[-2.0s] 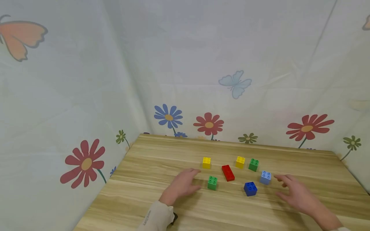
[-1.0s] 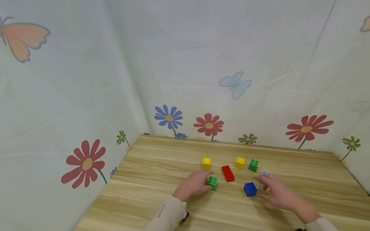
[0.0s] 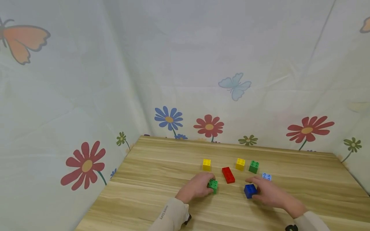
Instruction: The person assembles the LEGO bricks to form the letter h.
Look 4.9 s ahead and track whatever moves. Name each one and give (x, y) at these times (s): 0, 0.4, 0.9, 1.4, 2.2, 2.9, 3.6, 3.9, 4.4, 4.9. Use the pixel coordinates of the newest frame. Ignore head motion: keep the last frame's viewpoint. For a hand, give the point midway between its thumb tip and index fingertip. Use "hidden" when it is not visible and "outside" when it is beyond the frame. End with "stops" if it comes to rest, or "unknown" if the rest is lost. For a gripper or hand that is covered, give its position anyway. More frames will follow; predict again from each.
dark blue square brick: (250, 191) (250, 191) (249, 191) (243, 189) (234, 185) (226, 182) (220, 183) (219, 182) stops
right hand: (243, 187) (242, 190) (241, 189) (236, 188) (227, 182) (220, 180) (214, 180) stops

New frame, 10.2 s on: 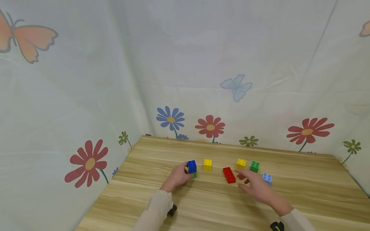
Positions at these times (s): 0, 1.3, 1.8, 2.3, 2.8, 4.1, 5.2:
green square brick: (194, 175) (184, 167) stops
dark blue square brick: (191, 166) (182, 160) stops
light blue square brick: (267, 178) (267, 178) (267, 180) (266, 180) (266, 180) (266, 179) (258, 177)
yellow square brick: (208, 164) (208, 164) (208, 164) (208, 164) (208, 164) (210, 166) (212, 172)
left hand: (188, 170) (178, 169) (185, 173) (196, 169) (199, 164) (205, 164) (207, 170)
right hand: (231, 176) (254, 174) (260, 176) (262, 178) (260, 177) (259, 177) (251, 174)

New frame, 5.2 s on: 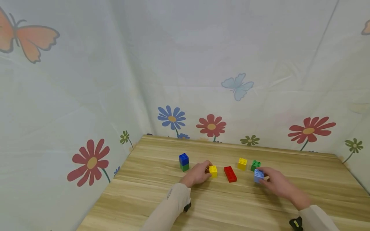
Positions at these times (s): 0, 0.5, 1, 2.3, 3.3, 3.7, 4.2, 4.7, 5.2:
light blue square brick: (259, 176) (245, 175) (233, 174) (219, 167) (217, 166) stops
right hand: (252, 173) (239, 172) (227, 172) (214, 165) (211, 164) (210, 166) (210, 165) stops

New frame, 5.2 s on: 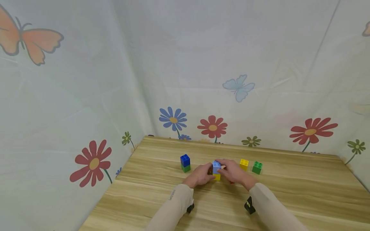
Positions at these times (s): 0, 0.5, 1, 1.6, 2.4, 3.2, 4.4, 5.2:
red rectangular brick: (232, 182) (232, 182) (232, 182) (232, 182) (232, 182) (232, 182) (232, 182) (232, 173)
left hand: (211, 172) (211, 172) (211, 171) (211, 171) (211, 172) (211, 172) (188, 172) (179, 162)
right hand: (212, 164) (212, 165) (211, 165) (211, 164) (211, 165) (213, 165) (227, 170) (224, 173)

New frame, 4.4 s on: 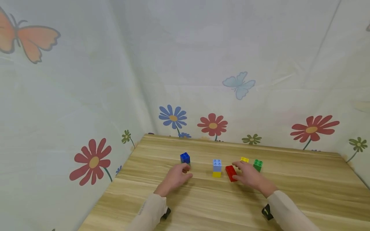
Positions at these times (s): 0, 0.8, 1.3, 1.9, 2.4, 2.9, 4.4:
green square brick: (186, 166) (186, 166) (188, 168) (188, 168) (192, 173) (198, 180) (213, 192)
dark blue square brick: (185, 158) (185, 158) (185, 158) (185, 159) (190, 164) (198, 170) (213, 181)
left hand: (188, 170) (179, 160) (182, 159) (183, 161) (188, 165) (195, 170) (210, 182)

